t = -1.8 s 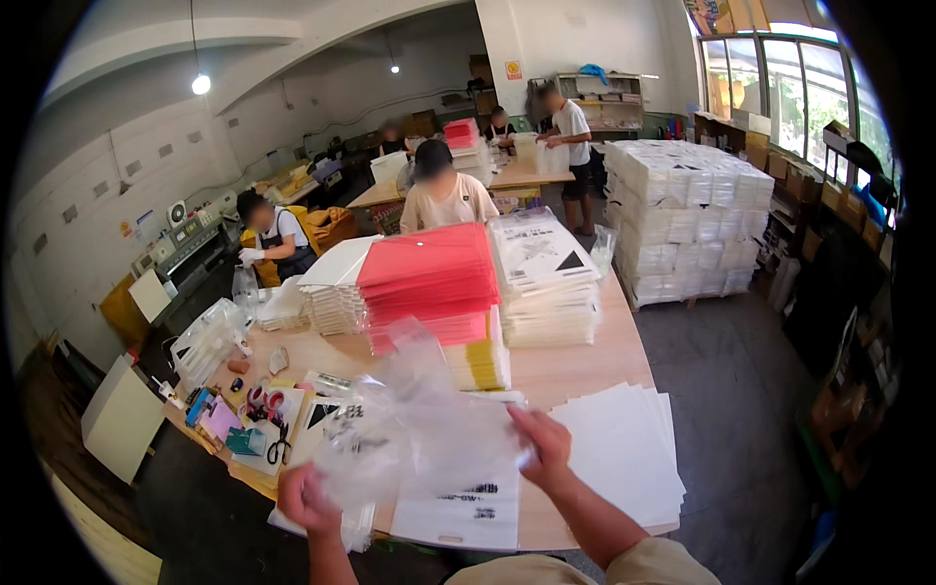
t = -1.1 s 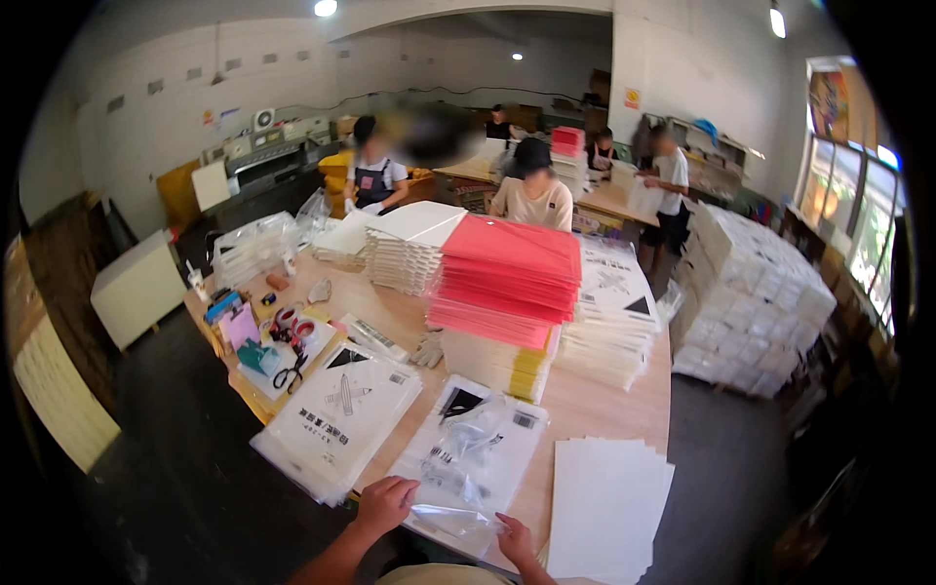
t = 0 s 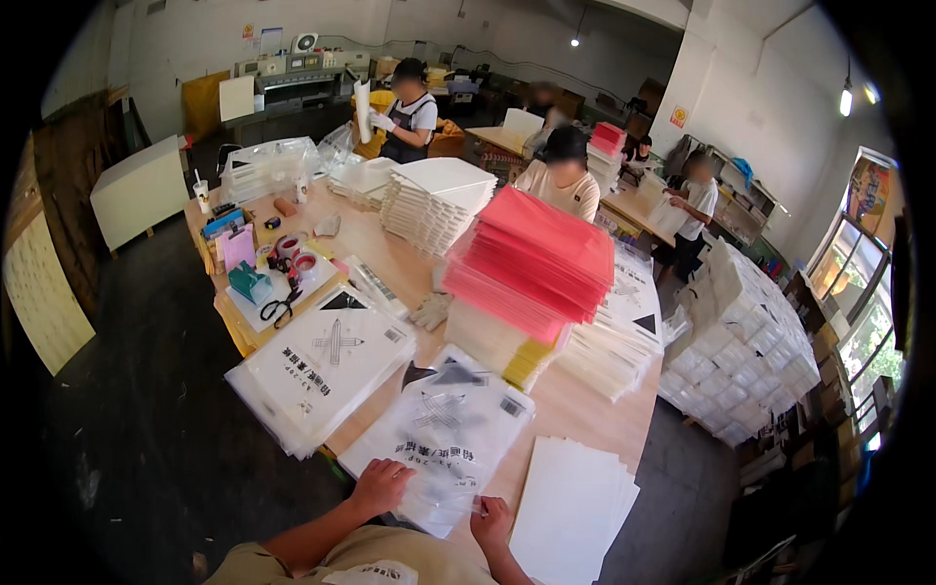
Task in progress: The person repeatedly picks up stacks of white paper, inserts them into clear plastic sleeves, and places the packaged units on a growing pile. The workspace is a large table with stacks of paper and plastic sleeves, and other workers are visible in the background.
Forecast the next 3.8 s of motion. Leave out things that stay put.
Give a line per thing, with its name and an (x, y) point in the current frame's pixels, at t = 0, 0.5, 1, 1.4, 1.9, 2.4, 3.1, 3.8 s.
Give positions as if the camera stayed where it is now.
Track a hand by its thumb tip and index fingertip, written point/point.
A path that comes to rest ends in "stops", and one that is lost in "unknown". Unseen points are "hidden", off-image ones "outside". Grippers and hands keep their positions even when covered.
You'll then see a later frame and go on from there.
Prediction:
bunch of white paper sheets: (570, 512) (570, 512) (570, 512) (570, 512) (570, 512) (570, 512) (572, 508) (538, 526)
left hand: (405, 483)/(416, 474) (399, 484)/(405, 473) (389, 519)/(391, 483) (387, 541)/(392, 516) (447, 528)/(429, 486) outside (530, 512)/(530, 525) (495, 537)/(502, 532)
right hand: (477, 503)/(478, 502) (458, 519)/(471, 512) (449, 537)/(491, 521) (527, 570)/(547, 565) (491, 576)/(507, 553) (501, 572)/(508, 555) (535, 564)/(538, 554) (580, 573)/(576, 575)

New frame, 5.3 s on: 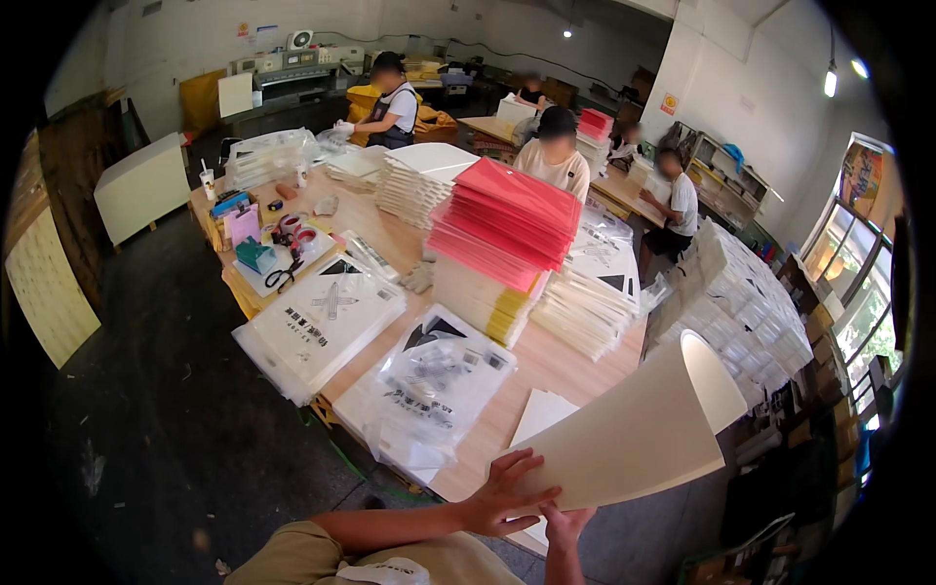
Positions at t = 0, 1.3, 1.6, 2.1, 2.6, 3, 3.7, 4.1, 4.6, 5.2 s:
clear printed plastic sleeve: (421, 402) (421, 402) (421, 402) (421, 402) (436, 398) (442, 391) (465, 380) (488, 341) (529, 392) (475, 408)
bunch of white paper sheets: (622, 436) (539, 436) (532, 432) (565, 466) (491, 497) (485, 497) (471, 429) (477, 384) (503, 408) (464, 431)
left hand: (537, 516)/(557, 486) (518, 504)/(508, 439) (521, 497)/(505, 437) (410, 463)/(404, 418) (453, 401)/(449, 397) (473, 440)/(472, 436) (473, 480)/(479, 474) (446, 435)/(443, 410) (455, 486)/(474, 477) (417, 483)/(426, 477)
right hand: (539, 501)/(578, 469) (530, 515)/(540, 480) (535, 506)/(538, 495) (568, 516)/(571, 509) (525, 548)/(533, 531) (502, 537)/(511, 522) (481, 468)/(484, 461) (483, 437)/(487, 443) (503, 430)/(505, 427) (463, 441)/(472, 446)

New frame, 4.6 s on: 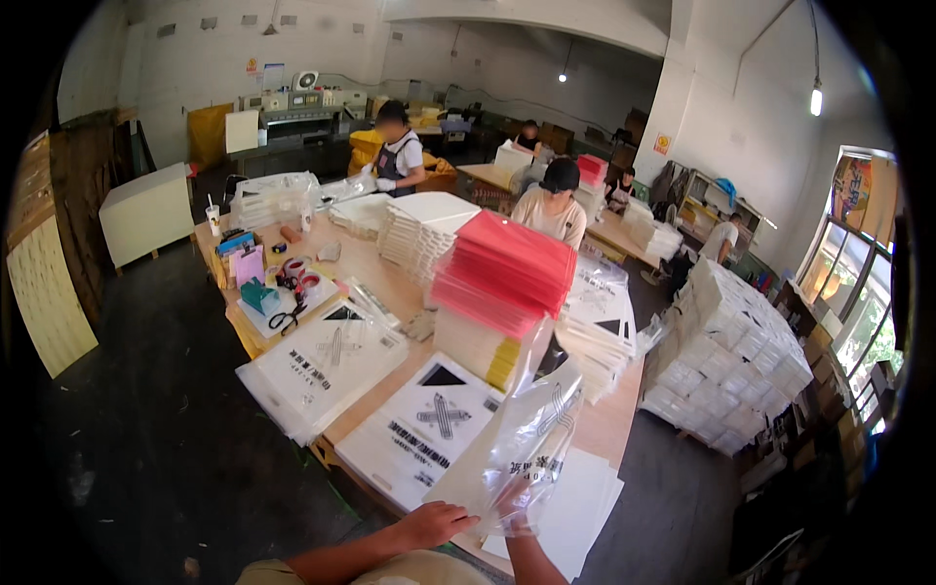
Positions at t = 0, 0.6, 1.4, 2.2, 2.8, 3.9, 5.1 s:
clear printed plastic sleeve: (529, 439) (486, 451) (466, 443) (470, 455) (454, 455) (441, 461) (442, 479)
bunch of white paper sheets: (505, 453) (468, 475) (456, 471) (457, 482) (446, 477) (434, 477) (438, 489)
left hand: (458, 526)/(476, 518) (420, 524)/(429, 518) (408, 477)/(436, 487) (397, 496)/(398, 515) (388, 489)/(410, 503) (388, 490)/(393, 479) (384, 523)/(384, 509)
right hand: (504, 474)/(506, 472) (464, 486)/(474, 490) (460, 485)/(462, 488) (464, 487)/(471, 487) (455, 487)/(469, 487) (508, 521)/(492, 528) (512, 535)/(504, 532)

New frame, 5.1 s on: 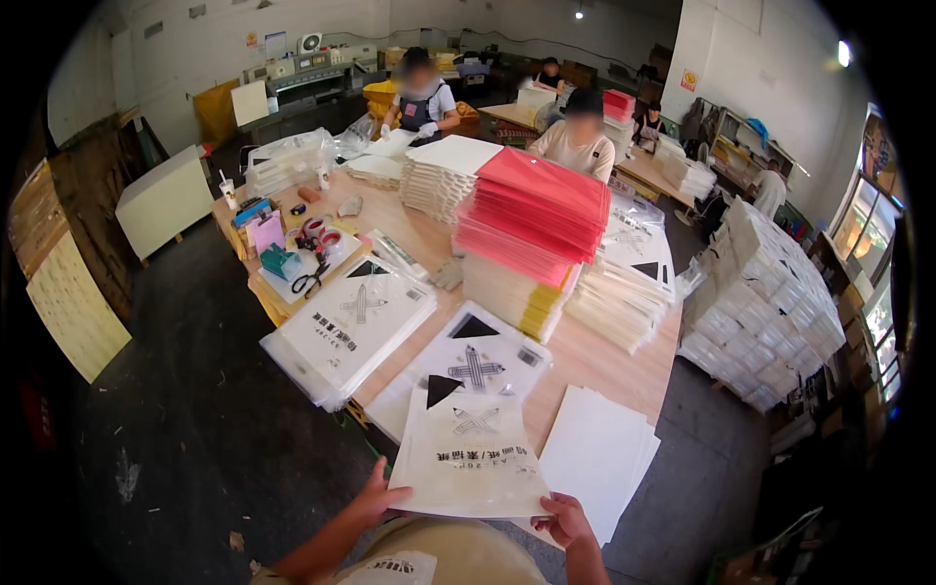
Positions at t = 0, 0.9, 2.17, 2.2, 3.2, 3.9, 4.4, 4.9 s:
clear printed plastic sleeve: (468, 446) (465, 449) (476, 338) (476, 341) (610, 384) (600, 384) (580, 379) (531, 375)
bunch of white paper sheets: (468, 450) (465, 449) (477, 355) (477, 359) (604, 402) (603, 400) (571, 397) (520, 396)
left hand: (413, 489)/(413, 474) (403, 485)/(404, 489) (356, 281)/(342, 283) (364, 287)/(351, 288) (553, 323)/(539, 319) (496, 363)/(498, 355) (538, 334)/(524, 327) (505, 322)/(481, 322)
right hand: (544, 499)/(536, 494) (539, 503)/(532, 489) (613, 268)/(600, 275) (608, 266)/(596, 274) (709, 324)/(704, 331) (699, 322)/(699, 328) (686, 325)/(689, 337) (634, 350)/(639, 353)

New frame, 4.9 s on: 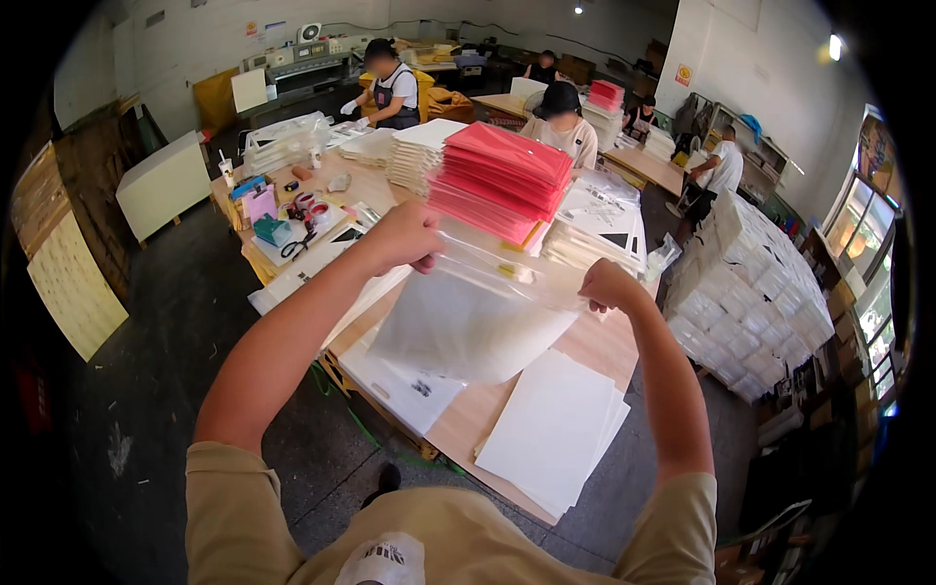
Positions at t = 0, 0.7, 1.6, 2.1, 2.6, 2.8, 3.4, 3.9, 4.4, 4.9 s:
clear printed plastic sleeve: (480, 307) (389, 206) (334, 284) (340, 298) (333, 285) stops
bunch of white paper sheets: (471, 328) (390, 220) (337, 282) (344, 294) (336, 282) stops
clear printed plastic sleeve: (398, 377) (398, 377) (398, 377) (398, 377) (398, 377) (398, 377) (398, 377) (430, 339) (430, 329) (437, 349)
left hand: (446, 244)/(422, 240) (317, 126)/(311, 137) (279, 279)/(276, 271) (297, 295)/(291, 284) (373, 385)/(381, 369) (421, 437)/(431, 426) (391, 403)/(387, 385) (409, 358)/(402, 360) (404, 373)/(413, 350) (410, 395)/(417, 392)
right hand: (584, 293)/(590, 297) (466, 126)/(468, 132) (337, 337)/(352, 341) (326, 326)/(341, 341) (474, 448)/(503, 439) (505, 481)/(533, 469) (519, 481)/(531, 468) (446, 409)/(431, 416) (447, 372)/(441, 375) (444, 403)/(435, 403)

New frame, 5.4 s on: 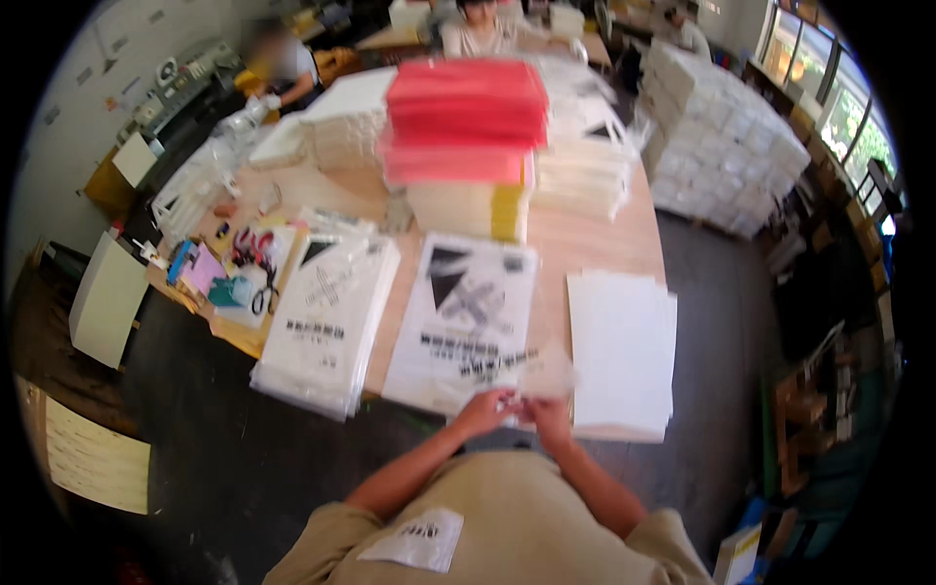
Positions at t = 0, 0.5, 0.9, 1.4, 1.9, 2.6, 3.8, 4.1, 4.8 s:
clear printed plastic sleeve: (490, 344) (494, 346) (503, 392) (503, 389) (503, 369) (479, 375) (482, 365) (452, 248) (476, 332)
left hand: (519, 408)/(515, 393) (509, 393)/(511, 394) (490, 385)/(486, 376) (486, 390)/(479, 379) (452, 400)/(455, 386) (439, 394)/(436, 389) (420, 365)/(418, 363) (363, 320)/(357, 327) (441, 330)/(439, 333)
right hand: (527, 397)/(521, 400) (533, 401)/(541, 410) (577, 385)/(586, 388) (553, 390)/(561, 387) (591, 379)/(586, 372) (571, 389)/(573, 381) (565, 325)/(553, 319) (582, 281)/(577, 252) (540, 367)/(543, 339)

